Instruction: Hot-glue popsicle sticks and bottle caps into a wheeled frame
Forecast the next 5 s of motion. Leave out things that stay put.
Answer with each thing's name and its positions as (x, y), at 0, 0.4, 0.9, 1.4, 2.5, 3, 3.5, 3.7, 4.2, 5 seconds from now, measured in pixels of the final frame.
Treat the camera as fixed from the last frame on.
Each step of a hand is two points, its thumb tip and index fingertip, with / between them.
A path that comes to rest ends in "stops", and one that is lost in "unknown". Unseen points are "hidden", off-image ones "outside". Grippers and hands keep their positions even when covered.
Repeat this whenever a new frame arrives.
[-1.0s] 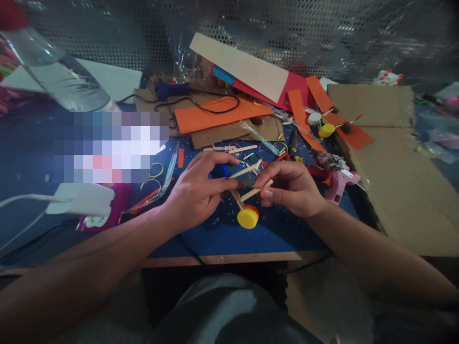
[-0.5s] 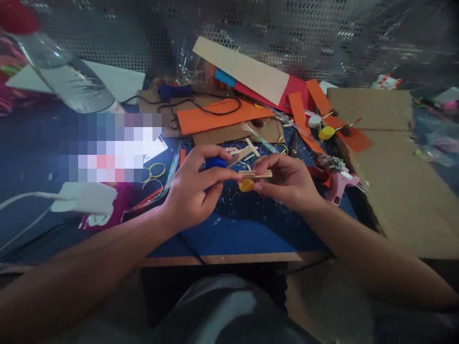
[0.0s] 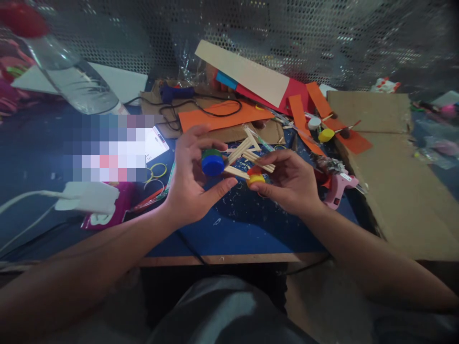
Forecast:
popsicle-stick frame with bottle-cap wheels: (235, 168) (230, 174) (227, 180) (231, 178) (235, 181) (235, 180) (235, 182) (236, 182) (234, 179) (233, 179)
bundle of popsicle sticks: (263, 169) (260, 174) (259, 179) (263, 185) (262, 189) (263, 191) (263, 196) (264, 196) (261, 194) (264, 190)
left hand: (240, 185)/(217, 136) (245, 185)/(239, 177) (247, 182)/(241, 177) (250, 195)/(245, 181) (254, 200)/(243, 193) (256, 199)/(240, 196) (255, 205)/(242, 197) (256, 206)/(243, 197) (255, 200)/(245, 195) (253, 191)/(246, 190)
right hand: (249, 190)/(262, 166) (252, 187)/(254, 172) (263, 188)/(257, 185) (260, 192)/(255, 192) (255, 196)/(249, 194) (254, 198)/(248, 195) (254, 204)/(248, 200) (254, 207)/(248, 202) (252, 205)/(249, 192) (255, 200)/(260, 188)

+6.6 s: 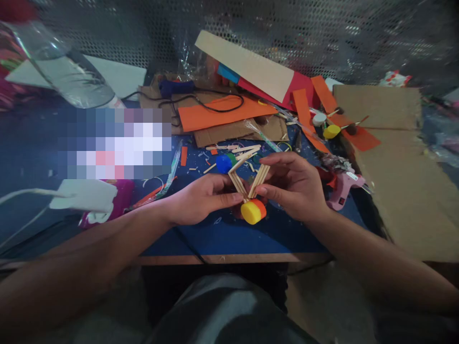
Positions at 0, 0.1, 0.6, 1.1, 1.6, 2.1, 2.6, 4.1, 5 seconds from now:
popsicle-stick frame with bottle-cap wheels: (237, 183) (238, 183) (238, 184) (237, 187) (237, 186) (229, 183) (231, 179) (228, 192) (228, 192)
bundle of popsicle sticks: (259, 181) (258, 184) (259, 192) (256, 193) (257, 192) (257, 179) (252, 179) (246, 187) (247, 191)
left hand: (257, 202)/(254, 202) (257, 200)/(253, 204) (258, 207)/(251, 205) (256, 211)/(253, 205) (257, 209)/(254, 205) (232, 197)/(239, 194) (224, 185)/(220, 185) (254, 220)/(252, 169) (256, 221)/(250, 179)
right hand: (251, 197)/(260, 166) (251, 198)/(259, 169) (257, 202)/(268, 184) (257, 203)/(255, 182) (252, 200)/(254, 182) (254, 179)/(256, 164) (249, 179)/(253, 166) (249, 192)/(255, 177) (249, 206)/(247, 208)

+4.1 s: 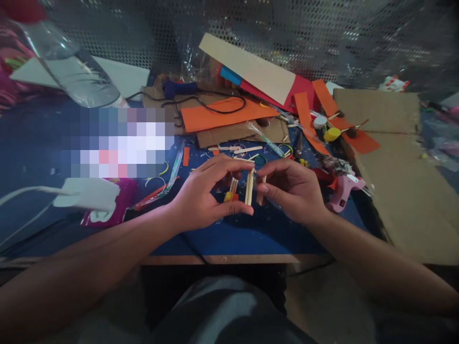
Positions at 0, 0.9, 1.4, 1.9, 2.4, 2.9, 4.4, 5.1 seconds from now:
bundle of popsicle sticks: (250, 187) (251, 191) (249, 191) (252, 193) (250, 194) (250, 197) (250, 198) (247, 192)
single popsicle stick: (263, 188) hidden hidden hidden hidden hidden hidden (269, 209)
left hand: (258, 220)/(256, 169) (259, 221)/(253, 179) (261, 217)/(255, 180) (262, 220)/(257, 181) (259, 221)/(256, 180) (260, 224)/(256, 185) (259, 225)/(258, 184) (252, 220)/(261, 178)
right hand: (253, 192)/(258, 177) (253, 206)/(250, 208) (253, 202)/(251, 209) (253, 203)/(254, 211) (252, 210)/(255, 209) (251, 209)/(252, 218) (252, 207)/(257, 212) (259, 200)/(266, 199)

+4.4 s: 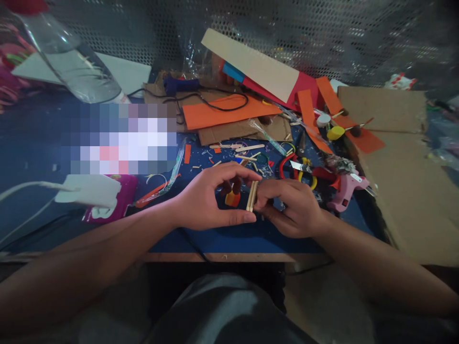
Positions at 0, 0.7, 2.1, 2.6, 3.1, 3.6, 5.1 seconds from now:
single popsicle stick: hidden (271, 207) hidden hidden hidden hidden (271, 197)
right hand: (253, 205)/(259, 210) (261, 198)/(268, 197) (249, 208)/(256, 208) (254, 205)/(252, 212) (251, 201)/(256, 200) (254, 204)/(256, 211) (264, 183)/(265, 183)

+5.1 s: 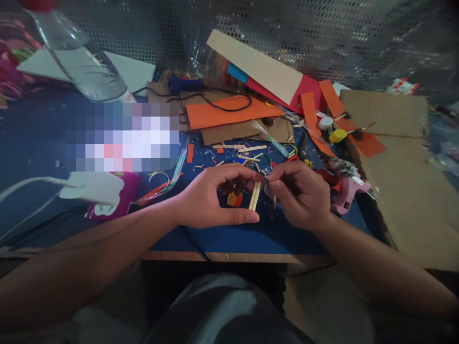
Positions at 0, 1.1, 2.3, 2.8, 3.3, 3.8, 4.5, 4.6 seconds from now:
single popsicle stick: (275, 197) (271, 209) (273, 217) stops
left hand: (264, 225)/(263, 183) (263, 226)/(264, 184) (261, 238)/(267, 184) (262, 237)/(268, 183) (263, 228)/(266, 176) (262, 235)/(275, 181) (265, 228)/(266, 175) (264, 225)/(264, 174)
right hand: (268, 183)/(269, 183) (258, 195)/(258, 198) (258, 200)/(261, 203) (258, 199)/(263, 204) (258, 198)/(265, 201) (263, 195)/(266, 201) (260, 202)/(266, 205) (259, 201)/(265, 205)

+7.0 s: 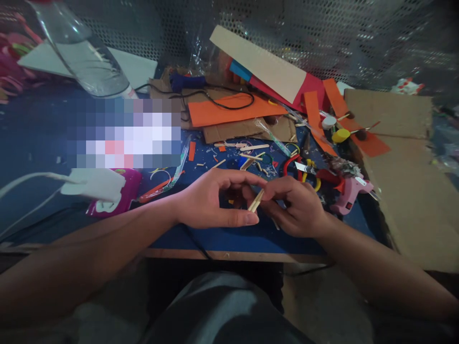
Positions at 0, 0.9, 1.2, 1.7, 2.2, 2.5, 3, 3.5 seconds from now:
left hand: (262, 227)/(273, 194) (262, 232)/(265, 181) (262, 231)/(266, 182) (266, 224)/(268, 176) (263, 221)/(271, 180) (263, 222)/(272, 182) (264, 218)/(270, 178) (257, 213)/(268, 181)
right hand: (259, 200)/(264, 203) (258, 198)/(265, 198) (264, 194)/(267, 198) (259, 193)/(260, 195) (263, 191)/(262, 197) (266, 190)/(266, 196) (262, 189)/(260, 189) (265, 188)/(265, 194)

